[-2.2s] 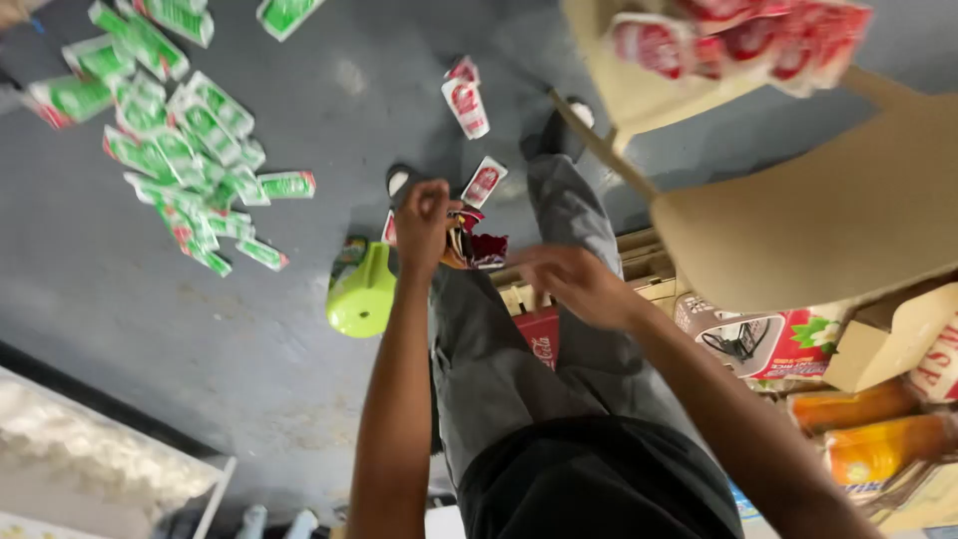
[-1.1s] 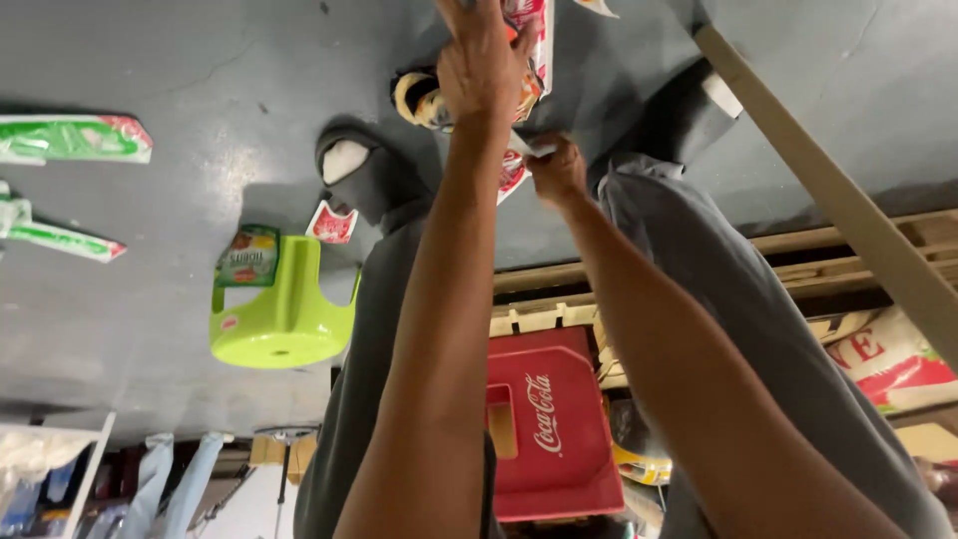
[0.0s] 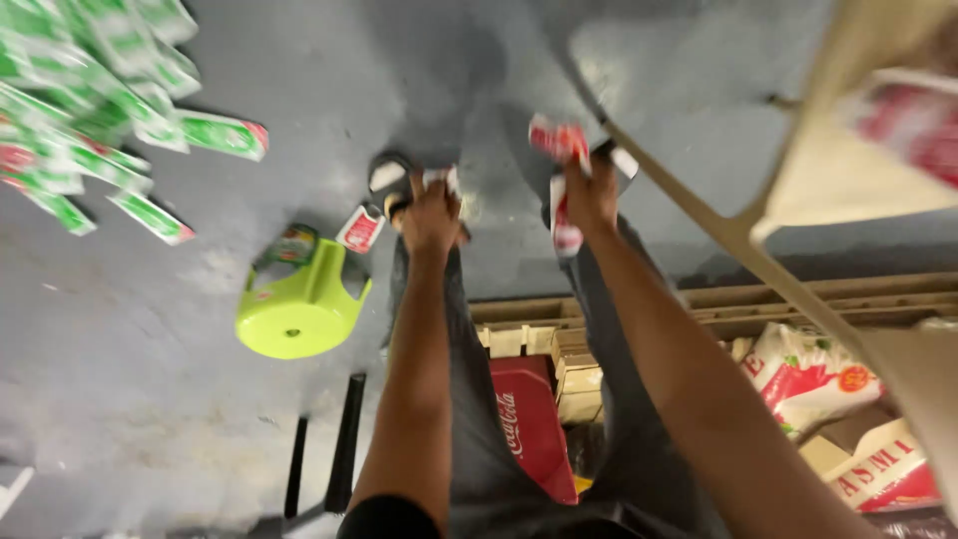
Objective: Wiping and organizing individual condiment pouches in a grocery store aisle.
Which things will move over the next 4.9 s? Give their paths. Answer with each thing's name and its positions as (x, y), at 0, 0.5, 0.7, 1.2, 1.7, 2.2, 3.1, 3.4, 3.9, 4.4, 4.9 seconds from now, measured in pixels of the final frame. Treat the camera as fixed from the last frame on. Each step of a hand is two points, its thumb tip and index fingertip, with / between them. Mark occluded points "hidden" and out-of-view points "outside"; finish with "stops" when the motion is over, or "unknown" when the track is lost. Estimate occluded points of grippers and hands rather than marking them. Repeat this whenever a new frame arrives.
red and multicolored patterned cloth: (412, 210) (388, 314) (378, 336) (467, 290) (740, 180) (722, 180) (678, 299) (738, 217) (810, 121) (804, 108) (753, 113)
red soy sauce pouch: (564, 217) (678, 391) (779, 470) outside outside outside outside outside outside outside outside
red soy sauce pouch: (442, 184) (380, 315) (378, 347) (522, 259) (928, 131) (895, 115) outside stops
red soy sauce pouch: (558, 141) (686, 289) (813, 362) outside outside outside outside outside outside outside outside
left hand: (453, 195)/(443, 193) (367, 278)/(358, 273) (353, 299)/(301, 257) (453, 234)/(439, 237) (778, 110)/(777, 99) (779, 120)/(760, 104) (743, 288)/(768, 246) (847, 136)/(807, 114) (933, 29)/(897, 17) (899, 45)/(901, 35) (843, 51)/(853, 37)
right hand: (575, 146)/(578, 172) (636, 263)/(617, 292) (704, 299)/(685, 330) (747, 340)/(739, 351) (860, 352)/(809, 368) (887, 314)/(844, 348) (836, 285)/(837, 316) outside outside (874, 165)/(886, 139) (911, 160)/(915, 144)

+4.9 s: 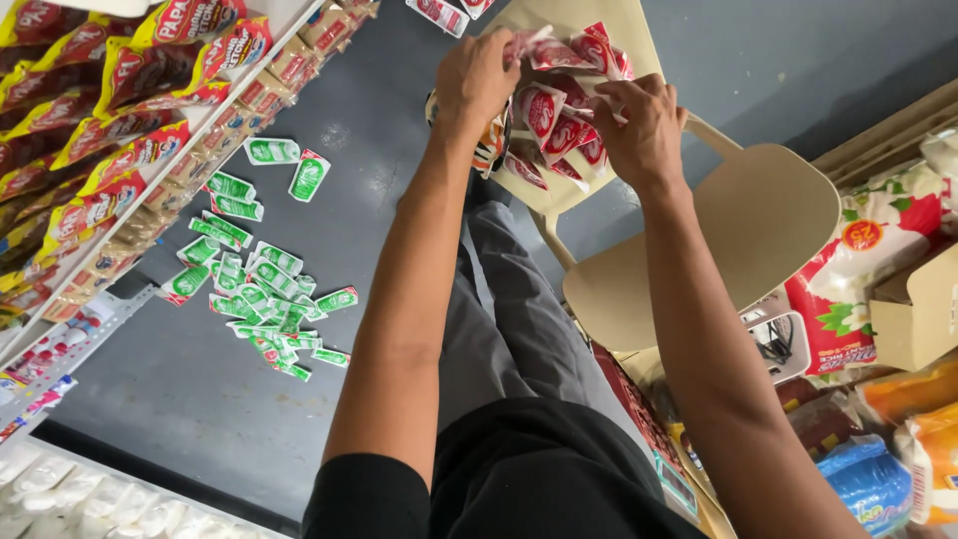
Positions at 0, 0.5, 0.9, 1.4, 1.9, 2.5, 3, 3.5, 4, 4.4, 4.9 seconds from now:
red and multicolored patterned cloth: (485, 142) (497, 139) (478, 177) (415, 297) (411, 291) (396, 191) (376, 153) (369, 157) (370, 163) (370, 299) (403, 265)
red soy sauce pouch: (522, 43) (524, 38) (541, 61) (642, 42) (620, 111) stops
red soy sauce pouch: (439, 13) (439, 13) (439, 13) hidden hidden hidden hidden (396, 2) (353, 102) (354, 258) (379, 200)
red soy sauce pouch: (477, 4) hidden hidden hidden hidden hidden hidden (446, 27) (369, 106) (370, 227) (513, 256)
left hand: (509, 63)/(506, 52) (515, 55)/(521, 40) (524, 109)/(504, 46) (372, 253)/(381, 246) (363, 262)/(378, 251) (358, 154)/(337, 128) (358, 107)/(356, 76) (352, 95)/(326, 59) (364, 130)/(350, 108) (366, 258)/(356, 239) (382, 200)/(374, 190)
right hand: (596, 106)/(598, 89) (600, 102)/(597, 72) (588, 74)/(573, 45) (665, 49)/(665, 44) (636, 67)/(672, 36) (405, 108)/(402, 87) (385, 19)/outside (391, 11)/outside (346, 120)/(371, 104) (371, 255)/(368, 239) (513, 274)/(517, 244)

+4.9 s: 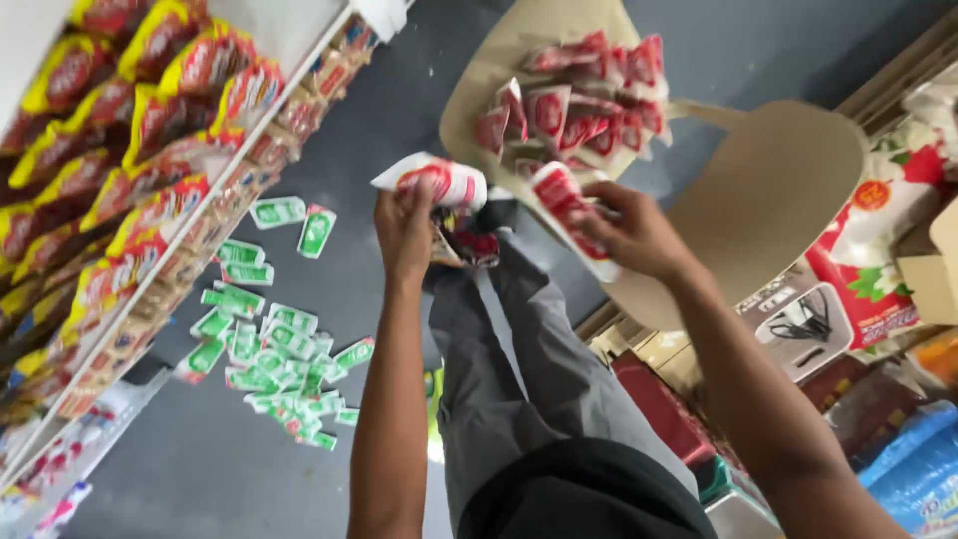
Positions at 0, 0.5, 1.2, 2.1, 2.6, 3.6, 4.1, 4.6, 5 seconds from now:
red and multicolored patterned cloth: (464, 243) (457, 148) (508, 170) (511, 137) (508, 135) (432, 350) (432, 316) (427, 291) (451, 417)
red soy sauce pouch: (434, 181) (496, 92) (517, 78) (538, 32) (526, 30) (399, 308) (410, 281) (403, 267) (429, 390)
red soy sauce pouch: (572, 214) (633, 212) (644, 196) (646, 154) (654, 150) (592, 232) (576, 253) (584, 176) (588, 328)
left hand: (438, 178)/(428, 173) (501, 98)/(491, 106) (512, 100)/(503, 88) (541, 58)/(522, 54) (525, 50)/(512, 31) (396, 325)/(396, 331) (413, 287)/(408, 286) (405, 281)/(401, 274) (433, 399)/(427, 394)
right hand: (578, 226)/(575, 199) (624, 212)/(648, 210) (648, 171)/(680, 171) (630, 165)/(635, 159) (659, 167)/(691, 151) (535, 282)/(529, 277) (578, 253)/(585, 252) (607, 177)/(606, 180) (591, 334)/(602, 330)

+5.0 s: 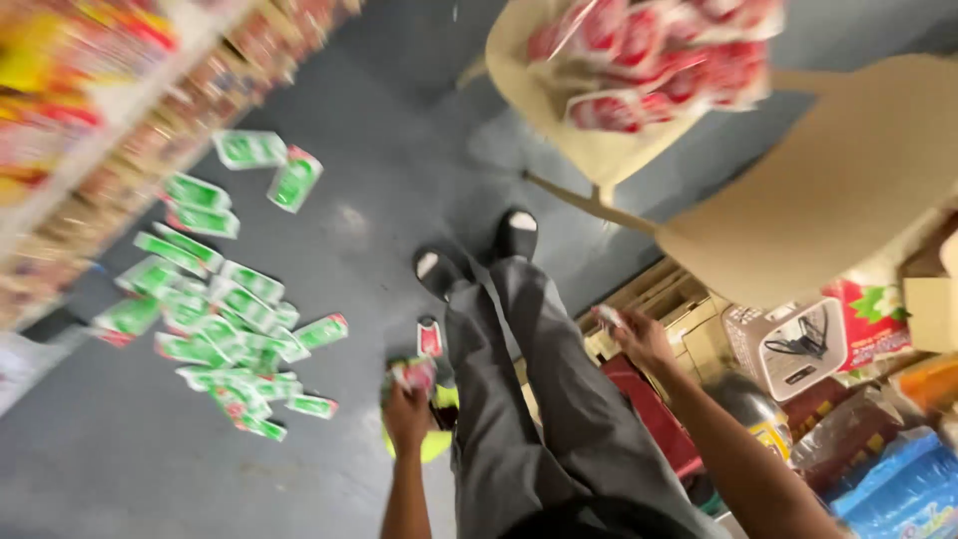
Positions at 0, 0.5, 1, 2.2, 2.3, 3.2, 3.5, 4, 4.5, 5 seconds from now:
red and multicolored patterned cloth: (437, 410) outside outside (441, 521) outside hidden hidden outside outside hidden
red soy sauce pouch: (415, 377) (381, 520) (416, 498) (379, 497) outside hidden hidden hidden hidden hidden
red soy sauce pouch: (611, 320) (896, 175) outside (944, 42) (944, 42) hidden hidden hidden hidden hidden
left hand: (419, 387)/(411, 382) (375, 524)/(370, 520) (413, 516)/(402, 510) outside/(359, 509) outside unknown
right hand: (610, 329)/(620, 326) (838, 180)/(828, 180) outside/(744, 1) outside outside unknown

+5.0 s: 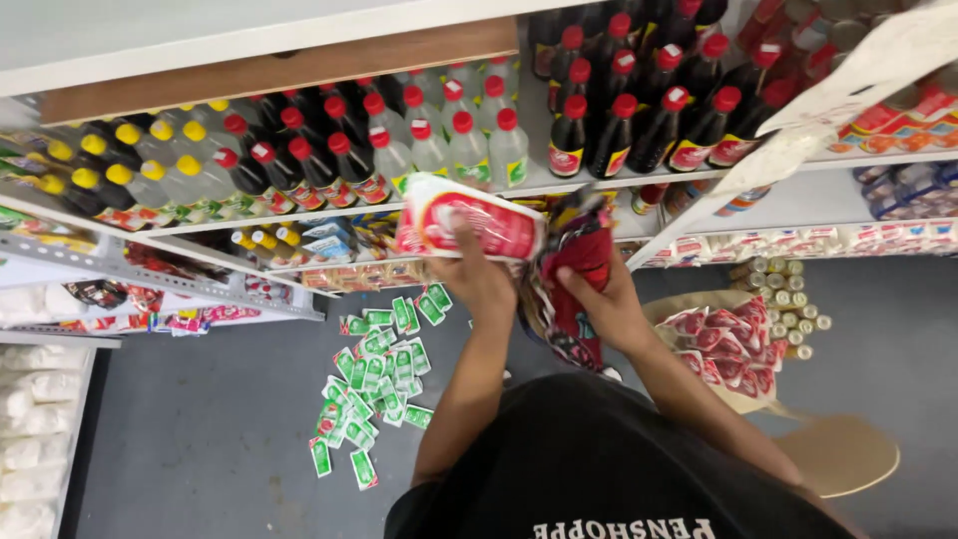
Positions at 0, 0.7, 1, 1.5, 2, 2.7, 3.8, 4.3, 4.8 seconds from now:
red and multicolored patterned cloth: (573, 284) (644, 302) (649, 302) (690, 246) (565, 182) (590, 156) (644, 243) (662, 269) (649, 25)
red soy sauce pouch: (470, 223) (575, 225) (620, 218) (584, 156) (535, 98) hidden (595, 167) (575, 176) outside
left hand: (472, 212)/(433, 209) (585, 215)/(523, 226) (614, 198)/(547, 212) (593, 153)/(517, 142) (529, 149)/(552, 123) (578, 239)/(598, 150) (557, 179)/(569, 146) (526, 168)/(556, 149) outside
right hand: (562, 277)/(564, 264) (657, 279)/(652, 306) (660, 276)/(638, 291) (741, 222)/(701, 247) (582, 221)/(584, 149) (574, 217)/(608, 101) (639, 219)/(636, 231) (623, 245)/(609, 193) outside

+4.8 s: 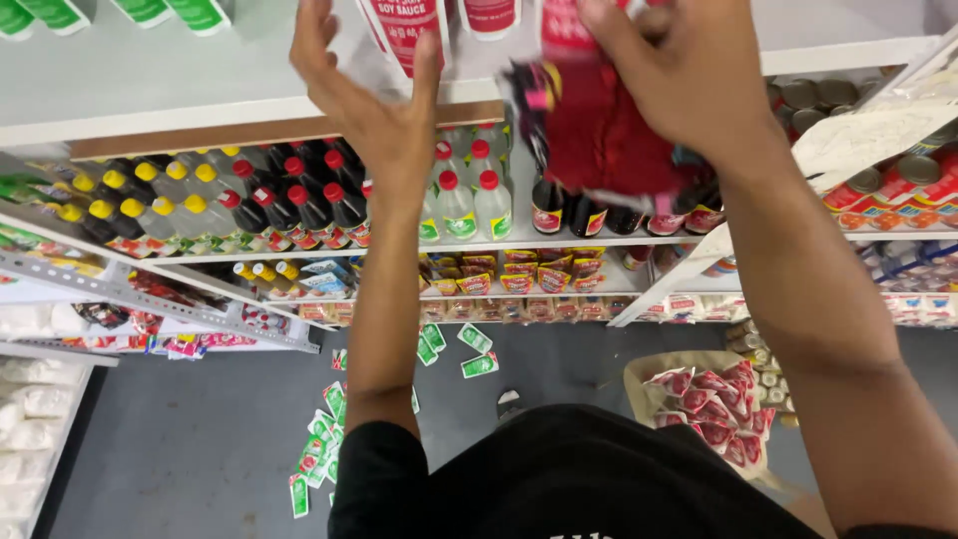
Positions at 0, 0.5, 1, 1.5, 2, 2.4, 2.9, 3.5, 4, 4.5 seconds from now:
red and multicolored patterned cloth: (606, 132) (546, 61) (558, 97) (724, 298) (700, 427) (706, 453) (698, 458) (761, 485) (813, 323) (672, 236)
red soy sauce pouch: (576, 22) (515, 17) (473, 12) outside stops
red soy sauce pouch: hidden hidden hidden hidden hidden (729, 396) (717, 409) (712, 420) (660, 337) (616, 211)
left hand: (439, 43)/(324, 7) (443, 37)/outside (447, 39)/outside (411, 181)/(371, 139) (684, 322)/(676, 298) (698, 404)/(704, 375) (680, 422)/(674, 415) (694, 432)/(708, 395) (671, 324)/(672, 325) (597, 223)/(627, 222)
right hand: (595, 23)/(622, 51) outside (495, 22)/(531, 24) (726, 222)/(691, 221) (709, 394)/(697, 382) (715, 422)/(734, 411) (718, 423)/(716, 415) (741, 432)/(727, 435) (863, 272)/(813, 275) (662, 279)/(672, 223)

